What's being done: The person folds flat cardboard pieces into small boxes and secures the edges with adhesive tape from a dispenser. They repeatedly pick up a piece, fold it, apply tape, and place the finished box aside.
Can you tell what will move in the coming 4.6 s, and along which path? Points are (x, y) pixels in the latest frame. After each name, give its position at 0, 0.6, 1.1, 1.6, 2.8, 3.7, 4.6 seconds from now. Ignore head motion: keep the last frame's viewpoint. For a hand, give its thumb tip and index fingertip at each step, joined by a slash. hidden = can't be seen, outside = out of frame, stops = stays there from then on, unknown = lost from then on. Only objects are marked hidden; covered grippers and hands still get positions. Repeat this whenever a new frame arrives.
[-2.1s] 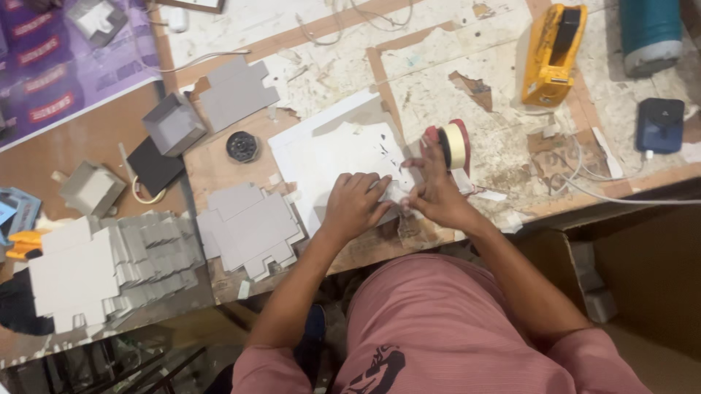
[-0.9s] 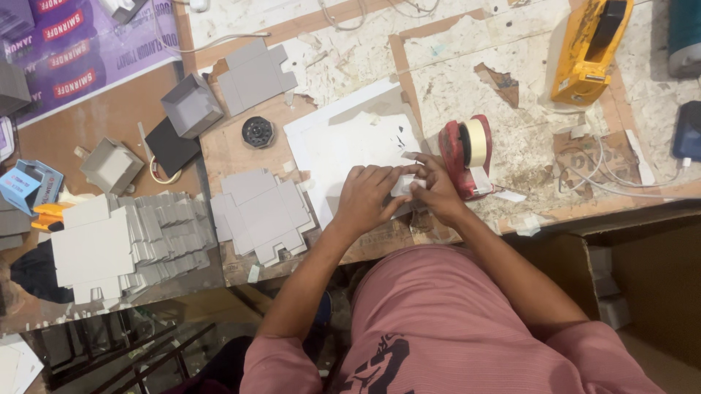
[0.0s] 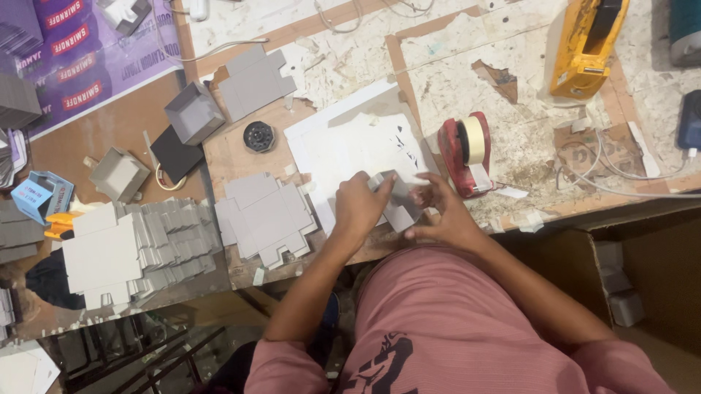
grey cardboard box: (395, 201) (410, 205) (412, 206) (411, 208) (406, 206) (416, 213) (418, 217)
left hand: (395, 176)/(374, 191) (408, 223)/(409, 193) (412, 221)/(413, 190) (412, 222)/(412, 190) (413, 253)/(411, 240) (416, 229)/(405, 190) (418, 225)/(410, 206)
right hand: (409, 227)/(418, 175) (422, 215)/(424, 171) (439, 213)/(435, 210) (423, 216)/(435, 177) (438, 250)/(433, 241) (426, 219)/(422, 192) (430, 205)/(426, 196)

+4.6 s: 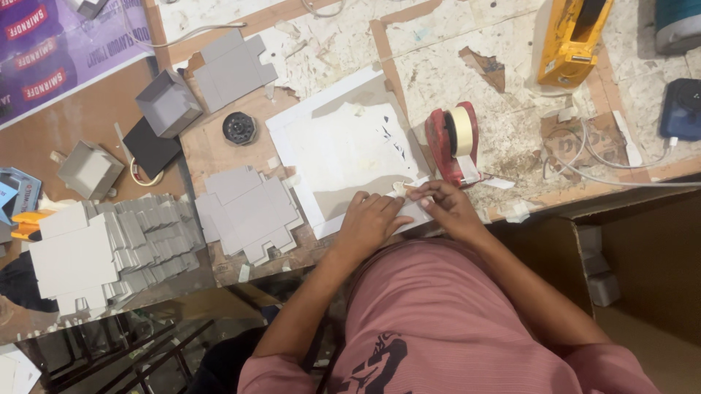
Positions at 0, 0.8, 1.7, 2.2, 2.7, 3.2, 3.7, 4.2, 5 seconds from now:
grey cardboard box: (410, 212) (486, 197) (597, 257) hidden hidden hidden hidden hidden hidden
grey cardboard box blank: (250, 213) (250, 213) (250, 213) (250, 213) (249, 214) (241, 226) (300, 216) (309, 164) (364, 184)
left hand: (410, 221)/(402, 202) (335, 182)/(341, 171) (260, 212)/(211, 195) (264, 211)/(224, 191) (258, 209)/(213, 194) (224, 217)/(202, 218) (287, 203)/(279, 195) (267, 191)/(262, 183) (349, 178)/(366, 154)
right hand: (422, 200)/(418, 190) (484, 187)/(479, 179) (603, 261)/(611, 249) (599, 232)/(614, 215) (500, 229)/(509, 225) (449, 220)/(449, 215) (333, 249)/(308, 203) (336, 183)/(335, 172) (386, 179)/(385, 163)

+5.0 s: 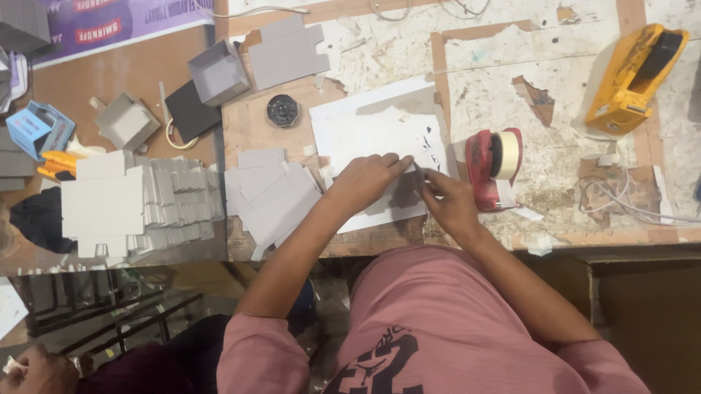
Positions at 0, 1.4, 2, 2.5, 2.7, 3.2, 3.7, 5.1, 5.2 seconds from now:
strip of masking tape: hidden hidden hidden hidden hidden hidden (500, 196) (491, 227) (464, 219)
left hand: (387, 177)/(408, 156) (408, 195)/(409, 166) (413, 190)/(410, 166) stops
right hand: (421, 186)/(422, 170) (413, 191)/(416, 176) (505, 191)/(498, 193) (502, 209)/(503, 217) (505, 219)/(501, 222) (506, 203)/(498, 215) (504, 212)/(499, 220) (489, 234)/(489, 229) (466, 225)/(461, 225)

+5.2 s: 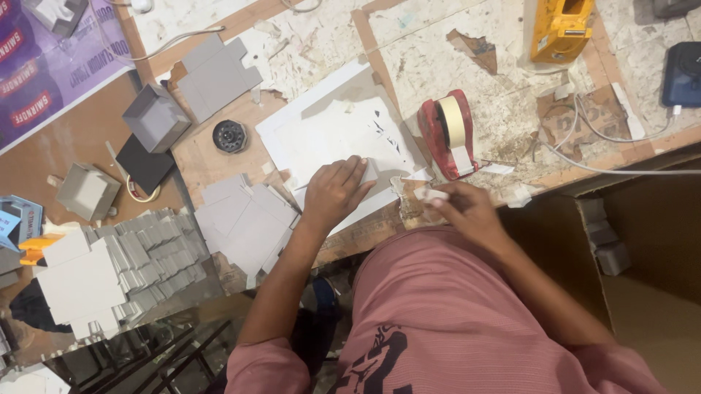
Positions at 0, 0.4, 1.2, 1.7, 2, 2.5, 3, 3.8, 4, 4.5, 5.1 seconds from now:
strip of masking tape: (432, 195) (377, 164) (369, 167) (369, 169) (372, 167) hidden hidden hidden hidden hidden hidden
left hand: (372, 183)/(363, 162) (372, 186)/(362, 162) (371, 184)/(360, 161) (372, 186)/(359, 152) (370, 186)/(359, 153) (371, 184)/(359, 155) (352, 169)/(330, 147) (364, 203)/(359, 164) (367, 198)/(364, 161) (366, 194)/(366, 160) (367, 192)/(369, 158)
right hand: (434, 201)/(431, 201) (382, 158)/(380, 169) (372, 165)/(378, 174) (367, 170)/(379, 172) (371, 176)/(370, 165) (374, 165)/(374, 167) (367, 194)/(366, 186) (376, 176)/(368, 173) (370, 177)/(367, 177) (371, 174)/(368, 172) (369, 172)/(363, 169)

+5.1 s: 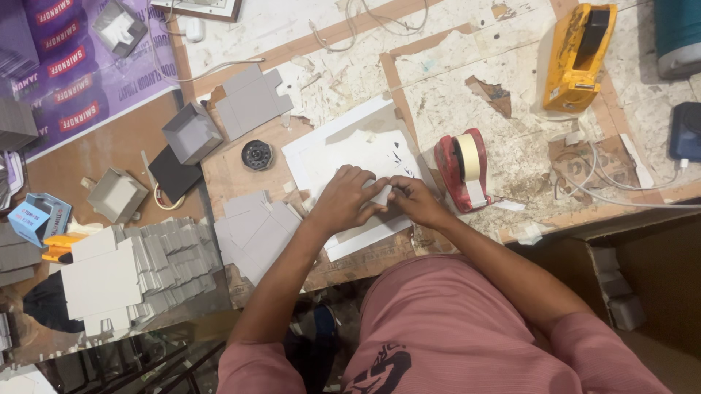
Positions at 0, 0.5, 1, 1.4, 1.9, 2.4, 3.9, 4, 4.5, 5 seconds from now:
grey cardboard box blank: (379, 195) (377, 195) (378, 194) (378, 195) (377, 195) (377, 193) (368, 178) (368, 182) (391, 188) (390, 186)
strip of masking tape: hidden hidden (475, 188) (478, 202) (493, 234) (389, 190) hidden hidden hidden hidden
left hand: (383, 211)/(387, 179) (385, 209)/(388, 179) (386, 209)/(387, 178) (387, 209)/(388, 180) (385, 208)/(388, 178) (381, 209)/(386, 178) (368, 219)/(372, 212) (373, 216)/(372, 207) (393, 200)/(397, 178) (393, 198)/(394, 177)
right hand: (385, 194)/(380, 191) (474, 193)/(483, 187) (478, 196)/(468, 201) (481, 214)/(476, 221) (495, 231)/(495, 225) (390, 195)/(393, 161) (393, 185)/(405, 148) (391, 192)/(397, 164) (410, 200)/(410, 174) (479, 188)/(474, 190)

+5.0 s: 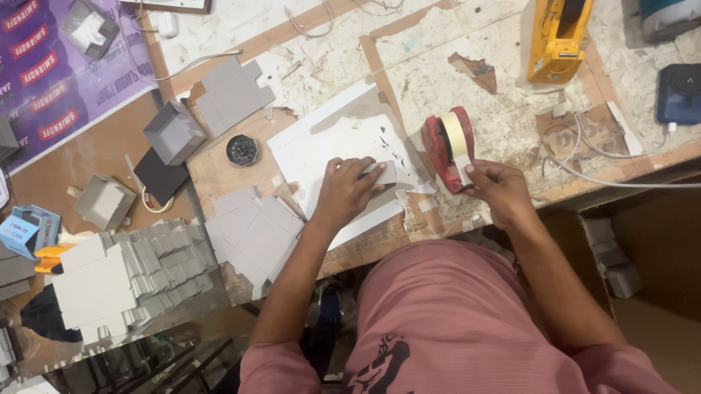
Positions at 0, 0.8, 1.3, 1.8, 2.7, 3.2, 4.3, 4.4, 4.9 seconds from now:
grey cardboard box blank: (380, 175) (381, 175) (381, 176) (382, 179) (380, 178) (381, 177) (382, 197) (383, 197) (378, 191)
strip of masking tape: (464, 171) (473, 188) (453, 216) (407, 182) (385, 171) (386, 173) hidden hidden hidden
left hand: (384, 187)/(383, 166) (384, 188)/(383, 166) (385, 191)/(383, 168) (386, 192)/(384, 168) (385, 191)/(377, 162) (385, 187)/(377, 160) (391, 208)/(396, 185) (392, 208)/(398, 185) (395, 203)/(398, 187)
right hand: (471, 171)/(466, 173) (476, 198)/(476, 198) (451, 214)/(461, 198) (406, 184)/(413, 180) (382, 172)/(399, 162) (396, 162)/(388, 164) (400, 206)/(396, 204) (399, 207)/(396, 205) (434, 196)/(437, 184)

